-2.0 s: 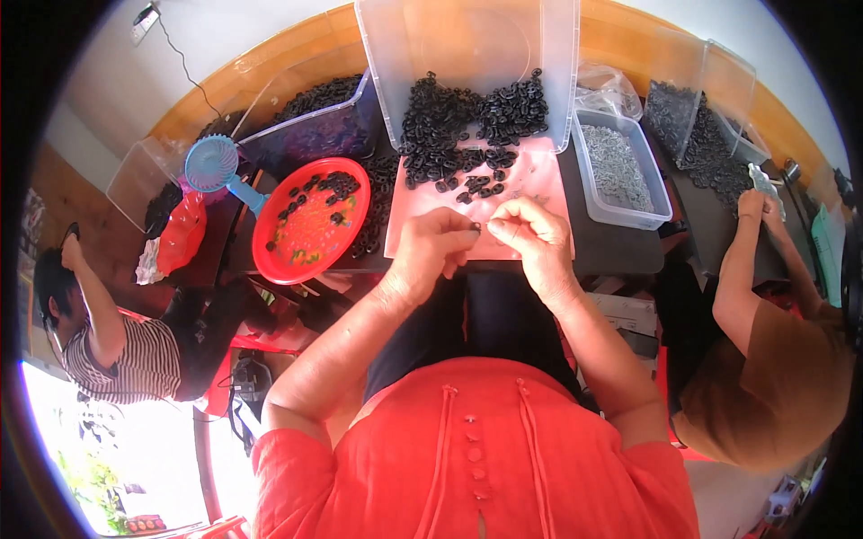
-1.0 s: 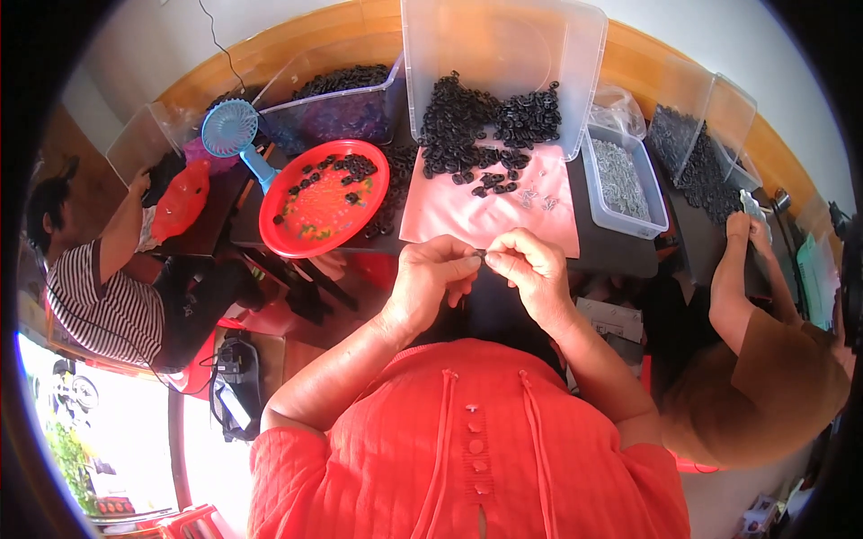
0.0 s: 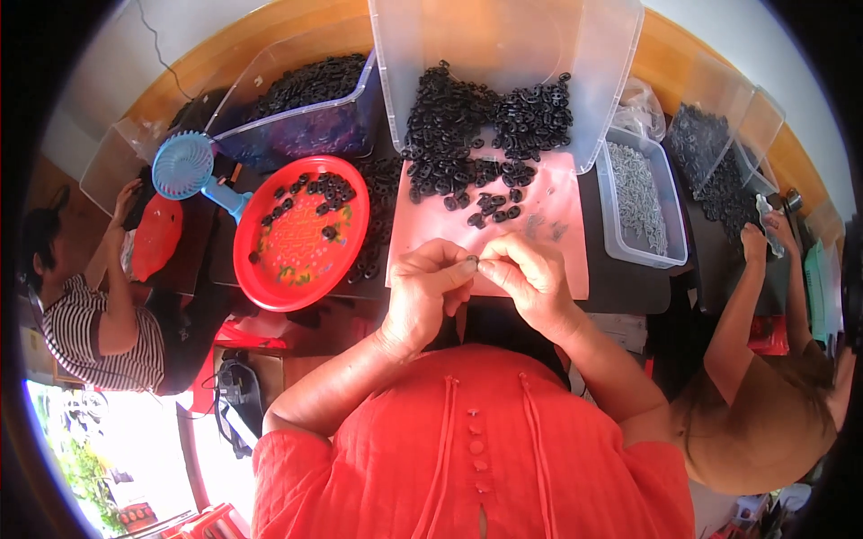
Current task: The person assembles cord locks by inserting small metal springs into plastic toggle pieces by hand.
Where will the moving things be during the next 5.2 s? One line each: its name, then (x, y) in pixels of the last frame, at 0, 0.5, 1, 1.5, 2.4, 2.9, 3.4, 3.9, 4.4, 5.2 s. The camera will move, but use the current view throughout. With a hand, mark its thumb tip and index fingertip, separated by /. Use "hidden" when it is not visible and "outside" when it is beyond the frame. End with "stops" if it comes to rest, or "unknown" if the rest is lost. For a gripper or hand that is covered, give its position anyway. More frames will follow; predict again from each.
black plastic toggle plunger: (473, 259) (480, 241) (473, 251) (476, 250) (450, 242) (457, 247) (457, 244) (454, 200) (449, 222) (463, 233)
small metal spring: (484, 258) (484, 237) (483, 242) (481, 246) (457, 240) (464, 245) (464, 242) hidden hidden hidden
left hand: (469, 260)/(468, 268) (473, 243)/(474, 244) (471, 254)/(470, 258) (471, 252)/(471, 257) (446, 243)/(446, 244) (449, 247)/(451, 248) (448, 243)/(450, 244) (442, 200)/(458, 206) (442, 222)/(449, 230) (456, 235)/(461, 241)
right hand: (486, 262)/(495, 261) (490, 241)/(497, 239) (484, 256)/(493, 255) (489, 245)/(496, 243) (535, 211)/(543, 208) (511, 221)/(510, 214) (513, 211)/(512, 206) (446, 276)/(447, 264) (463, 241)/(463, 238) (472, 222)/(469, 217)

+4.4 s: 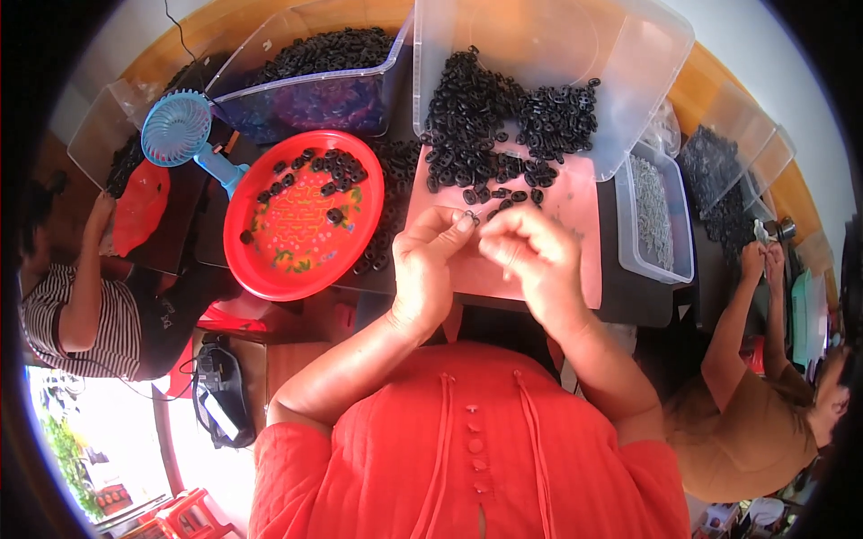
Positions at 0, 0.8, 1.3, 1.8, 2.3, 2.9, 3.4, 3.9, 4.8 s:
black plastic toggle plunger: (472, 218) (483, 231) (484, 235) (481, 234) (488, 236) (488, 233) hidden hidden hidden
black oval toggle housing: hidden hidden (492, 239) (491, 234) (493, 232) (492, 228) (486, 252) (466, 267) (478, 243)
left hand: (465, 217)/(471, 226) (476, 232)/(480, 239) (475, 235)/(480, 241) (477, 241)/(478, 245) (478, 240)/(479, 246) (482, 243)/(480, 237) (496, 272)/(492, 243) (479, 284)/(466, 262) (467, 232)/(468, 236)
right hand: (487, 240)/(487, 237) (496, 221)/(493, 215) (493, 224)/(497, 226) (496, 226)/(493, 221) (501, 232)/(496, 221) (501, 228)/(500, 232) (498, 241)/(498, 258) (478, 253)/(475, 273) (487, 259)/(499, 236)

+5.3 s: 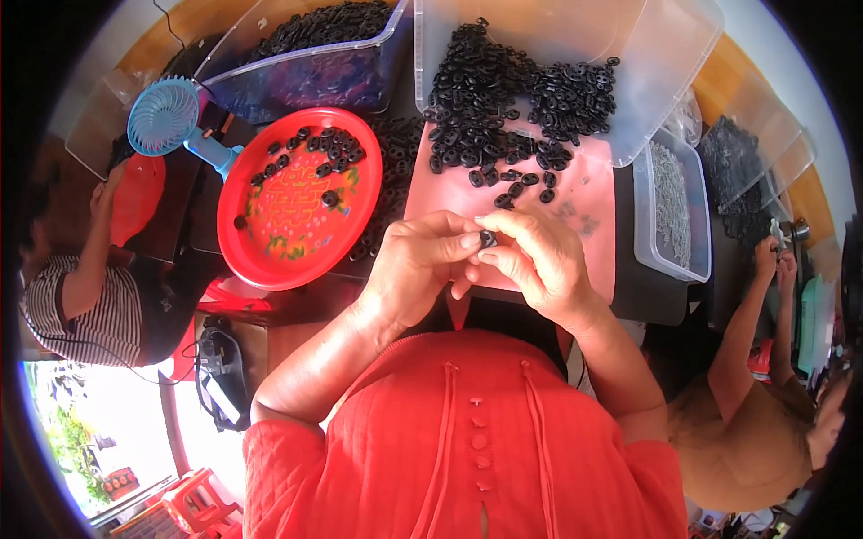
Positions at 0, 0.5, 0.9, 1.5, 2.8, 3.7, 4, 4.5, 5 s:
small metal spring: hidden hidden hidden hidden hidden hidden (553, 247) (536, 254) (558, 233)
left hand: (469, 228)/(478, 233) (474, 238)/(482, 247) (480, 232)/(485, 245) (479, 238)/(484, 248) (503, 281)/(513, 266) (515, 266)/(525, 254) (530, 250)/(527, 249) (526, 255)/(526, 261) (503, 170)/(507, 165)
right hand: (491, 245)/(493, 220) (491, 256)/(497, 237) (487, 257)/(497, 235) (486, 263)/(497, 234) (576, 262)/(580, 257) (576, 264)/(584, 260) (557, 259)/(566, 249) (542, 259)/(551, 255) (560, 240)/(569, 239)

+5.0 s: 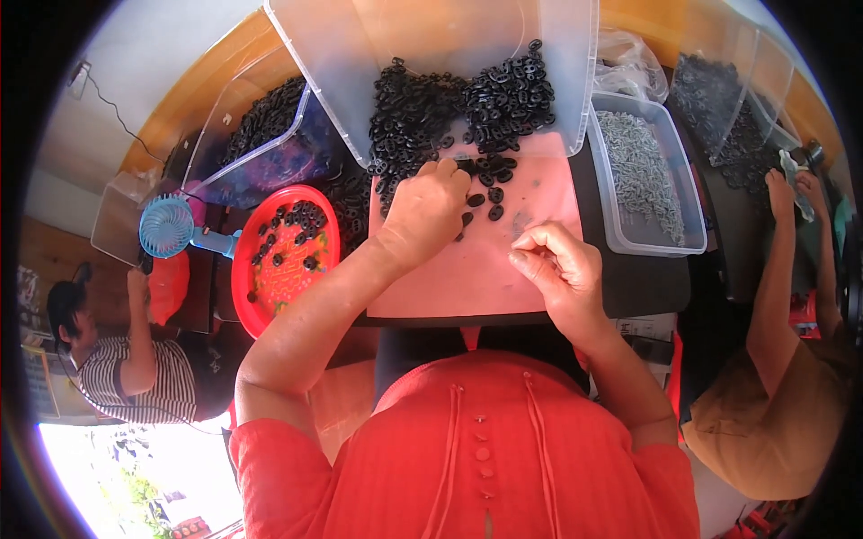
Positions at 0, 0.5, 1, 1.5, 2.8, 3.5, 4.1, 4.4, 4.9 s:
small metal spring: (511, 248) (511, 253) (509, 256) hidden (463, 275) (461, 275) (461, 277) hidden hidden
left hand: (460, 196)/(461, 190) (445, 211)/(441, 208) (450, 280)/(445, 269) (474, 289)/(467, 282) (460, 287)/(460, 286) (451, 281)/(456, 282) stops
right hand: (516, 254)/(524, 250) (516, 257)/(527, 255) (515, 261)/(522, 258) (475, 270)/(484, 267) (471, 277)/(476, 272) stops

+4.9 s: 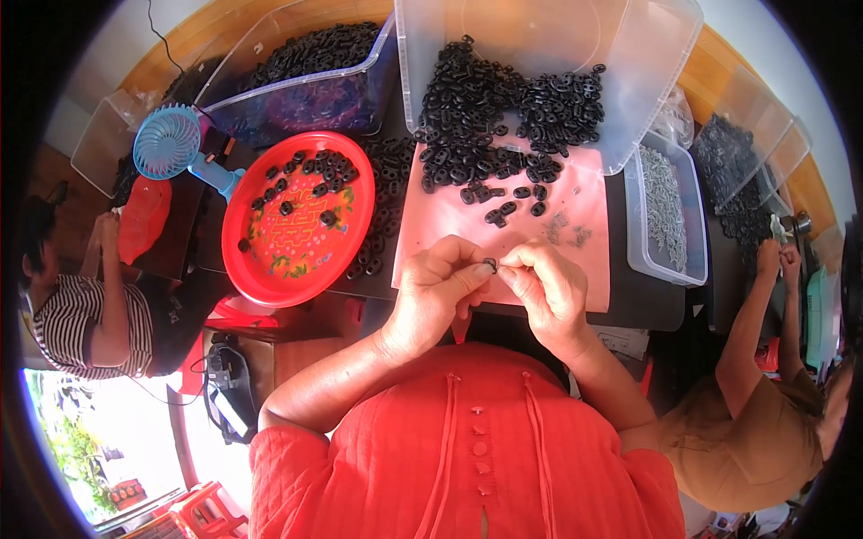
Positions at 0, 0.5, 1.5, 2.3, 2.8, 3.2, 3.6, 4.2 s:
black plastic toggle plunger: (491, 264) (490, 266) (482, 252) (485, 258) (485, 257) (487, 262) (470, 260) (471, 259)
left hand: (484, 266)/(486, 269) (488, 269)/(483, 270) (478, 250)/(476, 257) (481, 259)/(479, 262) (480, 260)/(480, 261) (484, 265)/(483, 264) (467, 258)/(465, 264) (467, 259)/(465, 265)
right hand: (506, 267)/(515, 263) (503, 266)/(515, 265) (508, 256)/(517, 250) (499, 260)/(509, 256) (498, 261)/(506, 258) (498, 267)/(507, 264) (507, 211)/(508, 203) (495, 209)/(494, 202)

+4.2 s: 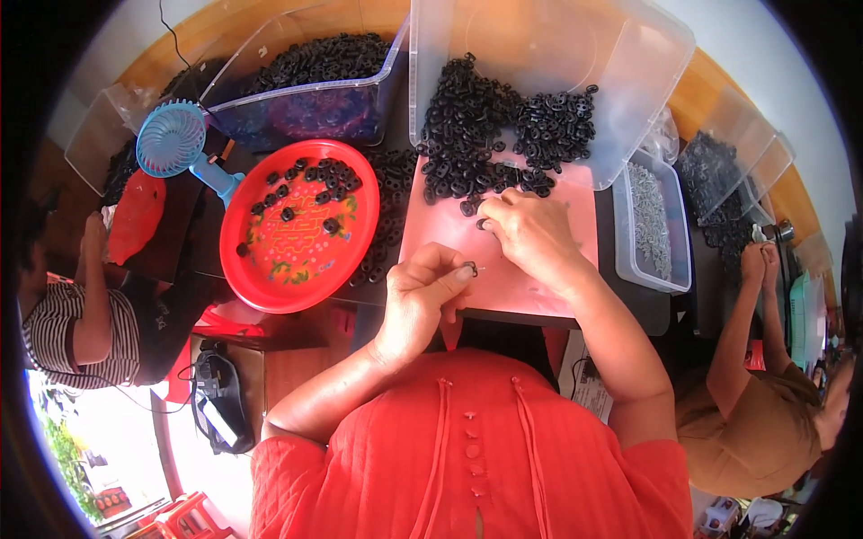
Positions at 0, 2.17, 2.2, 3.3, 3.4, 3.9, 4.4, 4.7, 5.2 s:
black oval toggle housing: (483, 224) (476, 254) (476, 253) (475, 254) (474, 254) (473, 255) (473, 261) (476, 266) (475, 281)
left hand: (467, 268)/(465, 274) (459, 257)/(460, 263) (459, 257)/(460, 263) (463, 261)/(462, 263) (463, 262)/(462, 264) (462, 265)/(461, 266) (462, 270)/(458, 265) (476, 286)/(473, 254) (479, 299)/(478, 276)
right hand: (491, 221)/(490, 214) (482, 255)/(492, 252) (482, 255)/(490, 252) (476, 259)/(484, 263) (476, 258)/(483, 263) (477, 258)/(480, 264) (481, 262)/(481, 268) (485, 264)/(487, 274) (484, 269)/(486, 288)

